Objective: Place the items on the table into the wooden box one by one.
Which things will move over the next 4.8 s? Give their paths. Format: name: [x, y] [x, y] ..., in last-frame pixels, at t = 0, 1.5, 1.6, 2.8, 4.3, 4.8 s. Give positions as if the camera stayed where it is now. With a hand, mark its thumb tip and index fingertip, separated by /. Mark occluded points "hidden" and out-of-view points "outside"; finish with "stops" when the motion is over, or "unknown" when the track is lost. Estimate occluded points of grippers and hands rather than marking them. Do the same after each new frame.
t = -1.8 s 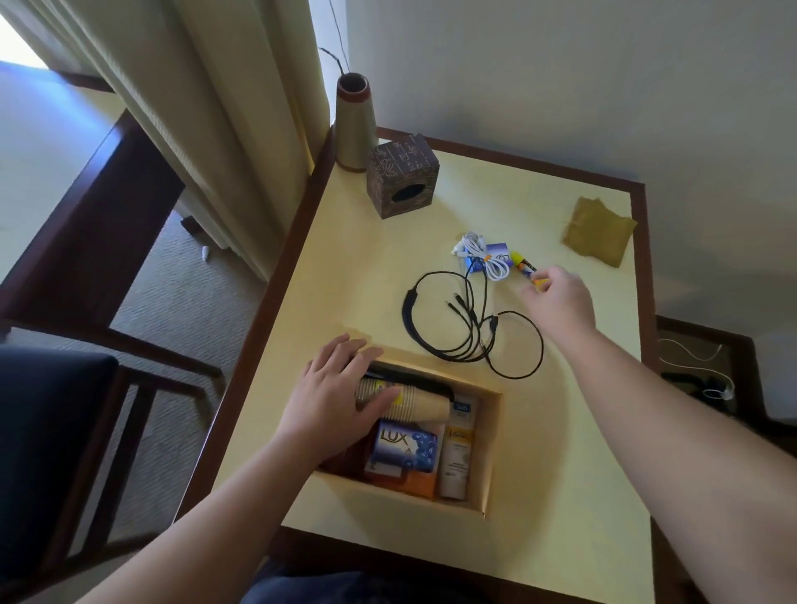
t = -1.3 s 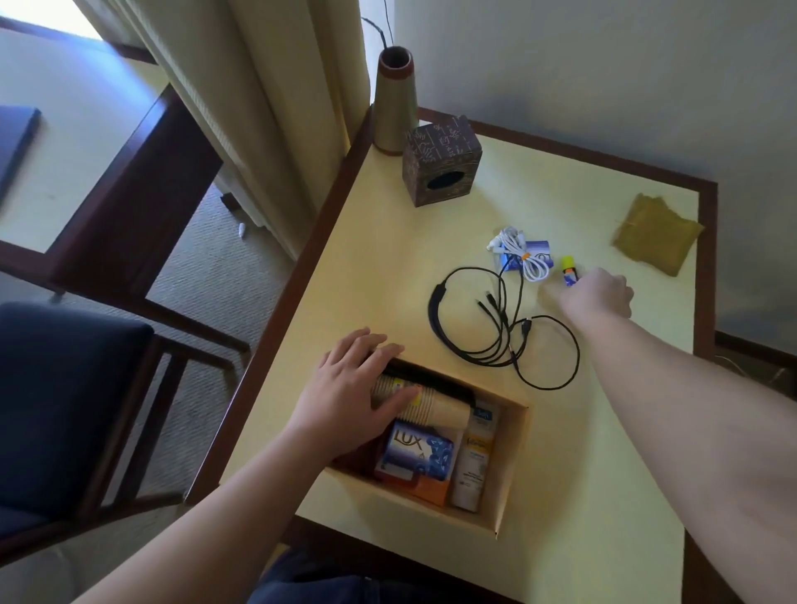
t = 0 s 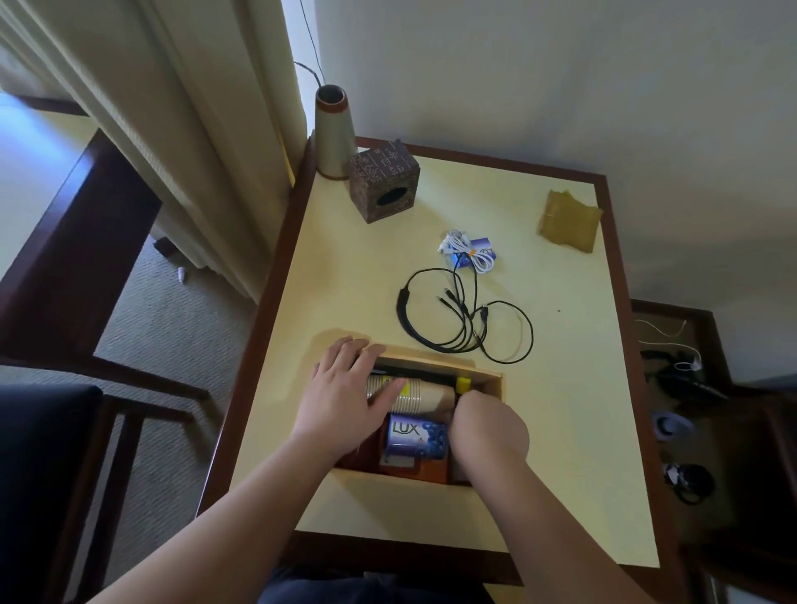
yellow-capped glue stick: [463, 387] [458, 405] stops
small white tube: [448, 242] [438, 248] [438, 248] hidden [456, 460] [456, 460]
right hand: [450, 434]/[462, 421] [445, 242]/[440, 245] [446, 243]/[443, 246] [456, 433]/[461, 444] [501, 289]/[496, 286] [480, 265]/[473, 242]

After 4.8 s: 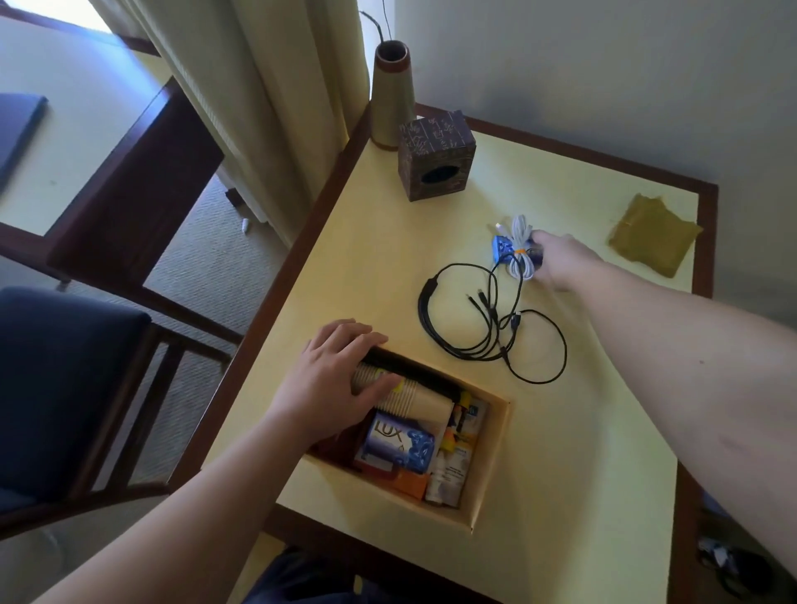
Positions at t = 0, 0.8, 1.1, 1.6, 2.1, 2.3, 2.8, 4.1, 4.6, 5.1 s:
bundled white cable: [521, 249] [521, 249] [521, 249] [521, 249] [521, 249] [521, 249] [521, 249] [521, 249] [521, 249] [535, 297]
blue LUX soap bar: [400, 445] [400, 445] [400, 445] [400, 445] [400, 445] [400, 445] [399, 444] [427, 474] stops
blue LUX soap bar: [513, 252] [577, 340] [505, 446] [467, 434] [457, 443] [460, 429] stops
right hand: [525, 268]/[523, 241] [567, 363]/[601, 329] [491, 473]/[530, 432] [445, 430]/[485, 433] [448, 473]/[457, 445] [457, 458]/[461, 427] [422, 463]/[433, 443] [430, 485]/[442, 466] [517, 327]/[517, 324] [533, 313]/[530, 331]

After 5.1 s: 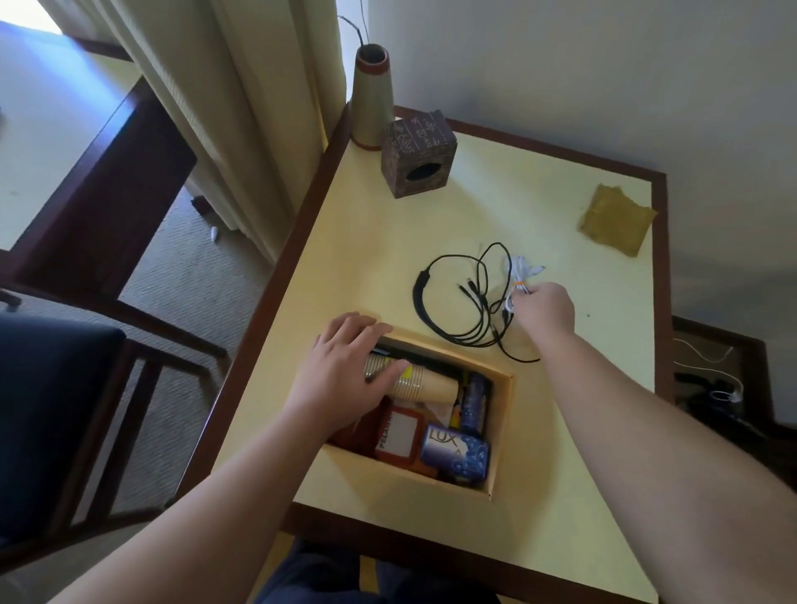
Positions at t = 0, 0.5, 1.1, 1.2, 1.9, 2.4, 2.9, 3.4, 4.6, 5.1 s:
black multi-head cable: [470, 303] [470, 303] [470, 303] [470, 303] [470, 303] [470, 303] [470, 303] [470, 303] [472, 293] [461, 246]
bundled white cable: [521, 281] [483, 404] [470, 409] [469, 391] [471, 400] [477, 384] [479, 390] [477, 430] [469, 434] [469, 434]
blue LUX soap bar: [455, 453] [455, 453] [455, 453] [455, 453] [455, 453] [449, 442] [442, 442] [448, 450] [448, 450] hidden
left hand: [403, 358]/[388, 326] [402, 357]/[386, 324] [399, 360]/[385, 325] [399, 360]/[386, 327] [400, 357]/[387, 322] [402, 360]/[387, 326] [403, 360]/[387, 328] [403, 359]/[388, 327] [404, 358]/[392, 314] [647, 26]/outside
right hand: [521, 296]/[520, 312] [479, 426]/[477, 428] [465, 436]/[488, 414] [446, 442]/[457, 404] [475, 410]/[480, 395] [445, 421]/[453, 421] [434, 454]/[439, 411] [445, 403]/[461, 408] [576, 236]/[576, 213] unknown

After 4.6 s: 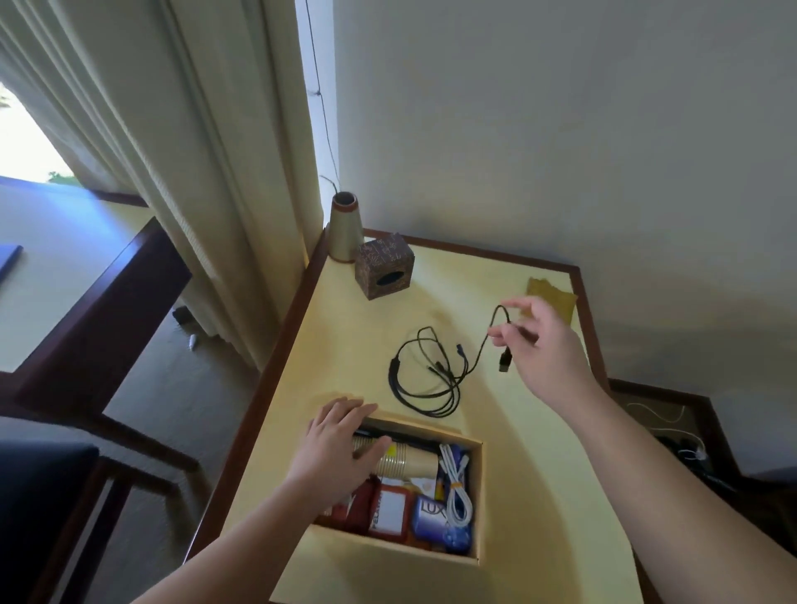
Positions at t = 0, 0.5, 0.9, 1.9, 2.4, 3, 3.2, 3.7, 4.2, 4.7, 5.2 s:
black multi-head cable: [438, 371] [425, 336] outside outside outside outside outside [624, 101] [633, 199] [648, 83] [623, 109]
left hand: [389, 433]/[376, 397] [500, 221]/[451, 151] [520, 38]/[524, 103] outside unknown
right hand: [504, 323]/[501, 307] [633, 43]/outside outside unknown

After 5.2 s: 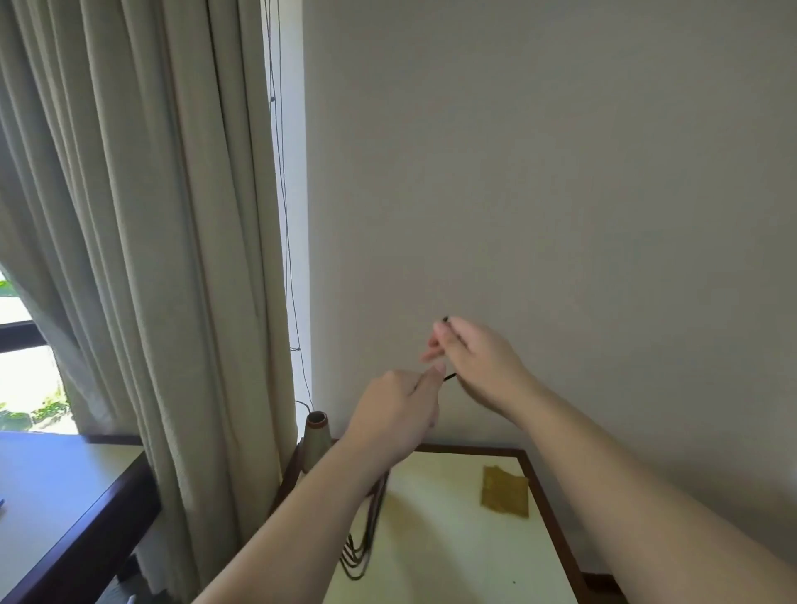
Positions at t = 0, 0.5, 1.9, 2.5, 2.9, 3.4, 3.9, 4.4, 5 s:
black multi-head cable: [448, 376] [425, 380] [460, 488] [387, 533] [356, 560] outside outside outside outside
left hand: [436, 359]/[424, 421] [406, 367]/[401, 411] [434, 474]/[458, 492] [363, 524]/[377, 526] [338, 556]/[352, 565] outside outside outside outside
right hand: [439, 322]/[434, 350] [438, 343]/[436, 371] [465, 442]/[456, 468] [449, 505]/[429, 532] [403, 597]/outside outside outside outside outside

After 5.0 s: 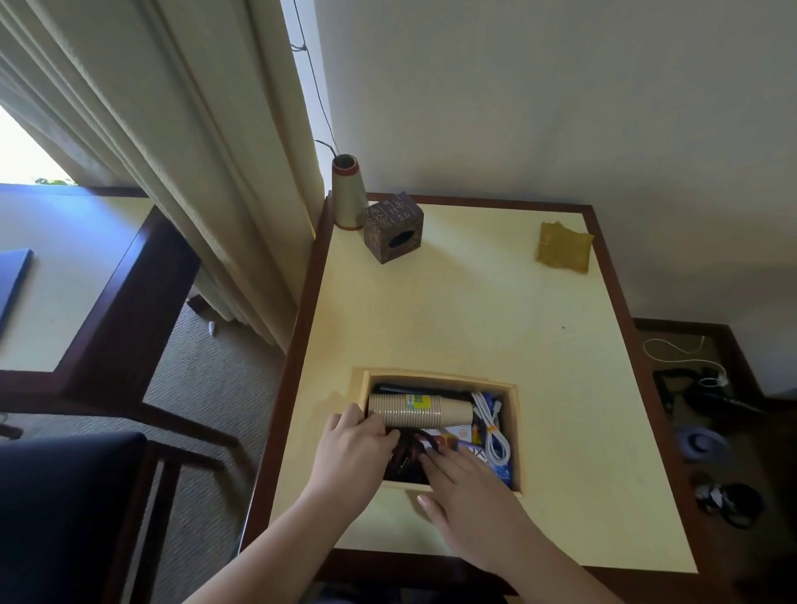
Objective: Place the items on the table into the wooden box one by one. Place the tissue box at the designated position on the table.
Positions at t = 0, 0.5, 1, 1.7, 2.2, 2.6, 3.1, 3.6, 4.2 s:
wooden box: [438, 433] [438, 433] [440, 433] [496, 269] [489, 219] stops
brown patterned tissue box: [394, 228] [394, 228] [394, 228] [394, 228] [394, 228] [394, 228] [394, 228] [394, 222] [388, 280]
black multi-head cable: [407, 457] [409, 454] [409, 453] [470, 287] [470, 234] [470, 226] [469, 217] stops
bundled white cable: [492, 428] [492, 428] [491, 427] [543, 263] [526, 209] [520, 205] stops
blue LUX soap bar: [469, 461] [469, 461] [474, 461] [526, 296] [515, 236] [511, 229] [512, 222] stops
left hand: [383, 463]/[388, 450] [377, 412]/[375, 398] [370, 402]/[370, 415] [437, 260]/[434, 264] [453, 223]/[443, 215] [461, 212]/[431, 195] [431, 239]/[418, 232] [394, 228]/[378, 215] [376, 301]/[347, 284]
right hand: [422, 495]/[425, 460] [476, 444]/[480, 408] [506, 427]/[504, 427] [561, 260]/[557, 277] [543, 205]/[541, 218] [537, 204]/[535, 216] [493, 229]/[494, 216] [417, 231]/[420, 196] [408, 301]/[425, 270]

